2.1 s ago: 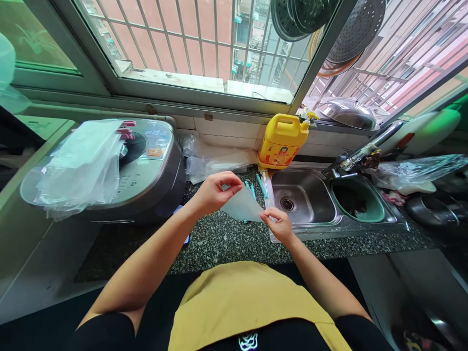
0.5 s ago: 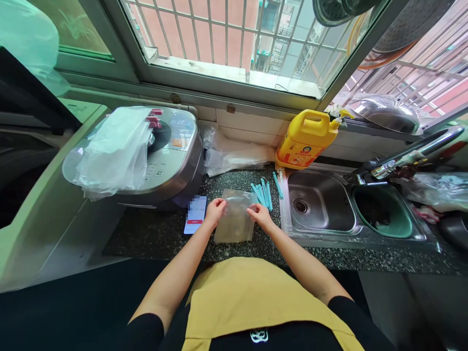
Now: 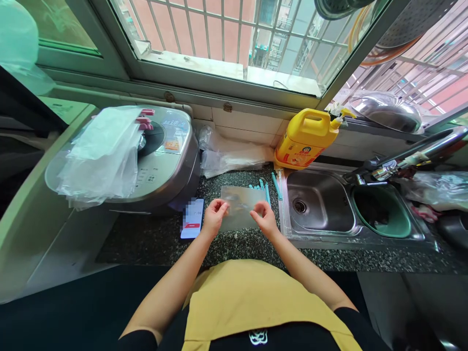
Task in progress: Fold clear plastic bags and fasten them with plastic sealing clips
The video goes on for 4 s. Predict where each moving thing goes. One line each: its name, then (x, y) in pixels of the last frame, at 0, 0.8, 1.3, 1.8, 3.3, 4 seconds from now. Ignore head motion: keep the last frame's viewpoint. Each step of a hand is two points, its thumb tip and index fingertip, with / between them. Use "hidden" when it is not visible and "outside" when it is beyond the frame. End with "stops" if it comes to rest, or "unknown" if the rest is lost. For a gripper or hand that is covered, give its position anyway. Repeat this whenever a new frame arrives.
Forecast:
small clear plastic bag: (241, 207) (247, 200) (251, 206) (248, 203) (265, 196) (245, 194)
left hand: (230, 202)/(226, 206) (236, 200)/(233, 202) (238, 204)/(238, 206) (238, 202)/(239, 205) (258, 182)/(257, 187) (248, 178)/(250, 183)
right hand: (250, 210)/(254, 209) (257, 204)/(264, 210) (260, 206)/(265, 211) (259, 210)/(264, 218) (259, 210)/(263, 200) (258, 197)/(260, 195)

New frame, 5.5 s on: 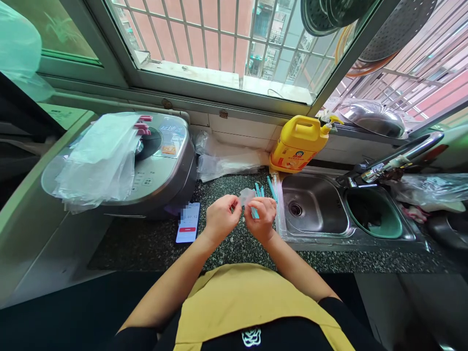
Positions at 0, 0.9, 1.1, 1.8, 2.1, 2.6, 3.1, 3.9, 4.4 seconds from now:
small clear plastic bag: (247, 197) (250, 202) (248, 206) (242, 221) (247, 225) (239, 213) (239, 205) (222, 218) (226, 213)
left hand: (236, 203)/(237, 208) (248, 210)/(250, 209) (239, 205)/(244, 207) (239, 213)/(242, 212) (236, 214)/(237, 218) (224, 211)/(230, 209) (245, 205)/(242, 198) (206, 202)/(203, 209) (207, 198)/(204, 202)
right hand: (250, 203)/(250, 206) (247, 209)/(245, 208) (257, 211)/(254, 206) (253, 219)/(254, 221) (258, 212)/(259, 215) (250, 217)/(252, 221) (255, 213)/(255, 218) (242, 220)/(243, 224) (249, 213)/(251, 218)

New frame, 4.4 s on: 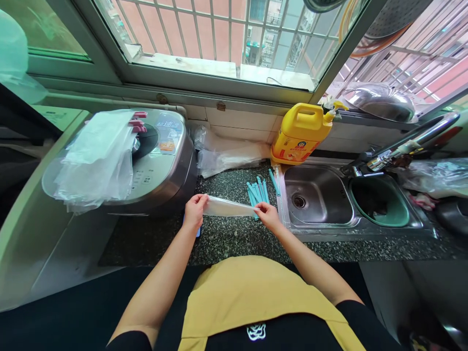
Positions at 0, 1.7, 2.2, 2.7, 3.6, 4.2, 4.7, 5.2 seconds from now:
small clear plastic bag: (229, 208) (233, 196) (236, 204) (243, 210) (245, 211) (246, 210) (247, 216) (249, 212)
left hand: (209, 193)/(206, 198) (225, 193)/(231, 190) (234, 193)/(239, 176) (242, 207)/(252, 185) (239, 201)/(237, 202) (244, 208)/(244, 208) (246, 208)/(244, 205) (250, 210)/(250, 214)

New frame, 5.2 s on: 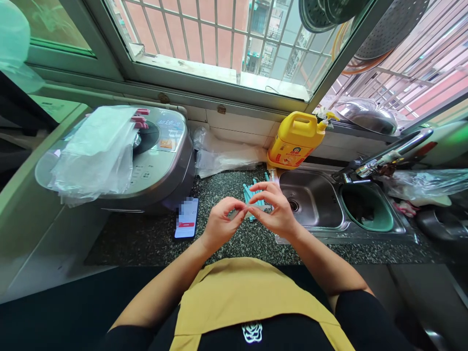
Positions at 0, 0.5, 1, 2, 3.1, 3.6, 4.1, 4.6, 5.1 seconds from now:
small clear plastic bag: (246, 210) (251, 211) (249, 212) (252, 208) (245, 217) (235, 201) (237, 198) stops
left hand: (247, 209)/(247, 212) (245, 210)/(245, 215) (251, 211)/(254, 213) (248, 209)/(251, 215) (246, 216)/(243, 223) (216, 208)/(215, 211) (242, 186)/(236, 193) (242, 188)/(237, 192) (234, 181)/(232, 186)
right hand: (248, 206)/(250, 207) (250, 211)/(251, 202) (253, 210)/(252, 213) (251, 207)/(252, 205) (247, 203)/(250, 208) (241, 186)/(244, 190) (244, 190)/(241, 181) (248, 185)/(247, 181) (244, 190)/(244, 192)

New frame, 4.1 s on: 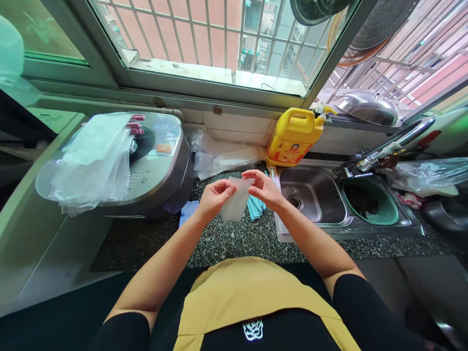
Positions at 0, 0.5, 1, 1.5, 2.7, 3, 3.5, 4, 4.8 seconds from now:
small clear plastic bag: (236, 199) (238, 195) (236, 196) (240, 198) (238, 209) (239, 214) (233, 214) stops
left hand: (240, 186)/(235, 194) (240, 188)/(235, 192) (232, 182)/(230, 187) (244, 189)/(239, 188) (238, 201)/(239, 185) (238, 205)/(235, 209) (234, 204)/(230, 209) stops
right hand: (242, 190)/(240, 181) (246, 185)/(246, 181) (243, 190)/(243, 193) (245, 193)/(243, 197) (245, 205)/(242, 209) (244, 210)/(240, 209) (266, 201)/(262, 199) (263, 198)/(263, 198) (247, 211)/(247, 210)

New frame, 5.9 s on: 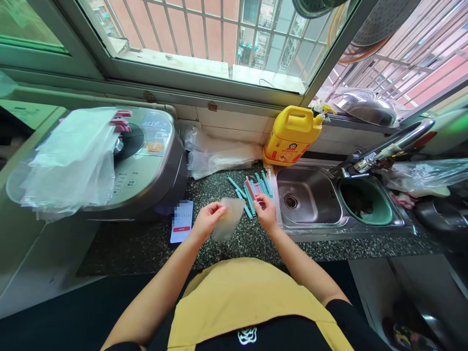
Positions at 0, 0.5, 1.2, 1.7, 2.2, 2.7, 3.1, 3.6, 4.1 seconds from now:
small clear plastic bag: (229, 217) (230, 218) (225, 208) (227, 220) (227, 226) (227, 227) (228, 229) (225, 225) (225, 216)
pink sealing clip: (251, 190) (236, 201) (241, 200) (235, 217) (234, 217) (234, 218) (236, 220) (256, 214) (267, 201)
left hand: (230, 208)/(225, 212) (226, 210)/(221, 195) (220, 211)/(227, 213) (223, 208)/(224, 222) (220, 207)/(224, 218) (220, 208)/(224, 219) (222, 209)/(225, 221) (218, 207)/(221, 219) (222, 217)/(224, 225)
right hand: (253, 202)/(252, 202) (244, 210)/(244, 211) (249, 209)/(248, 209) (247, 220)/(241, 216) (247, 221)/(239, 216) (247, 222)/(240, 218) (248, 224)/(241, 219) (259, 213)/(256, 211) (260, 203)/(260, 204)

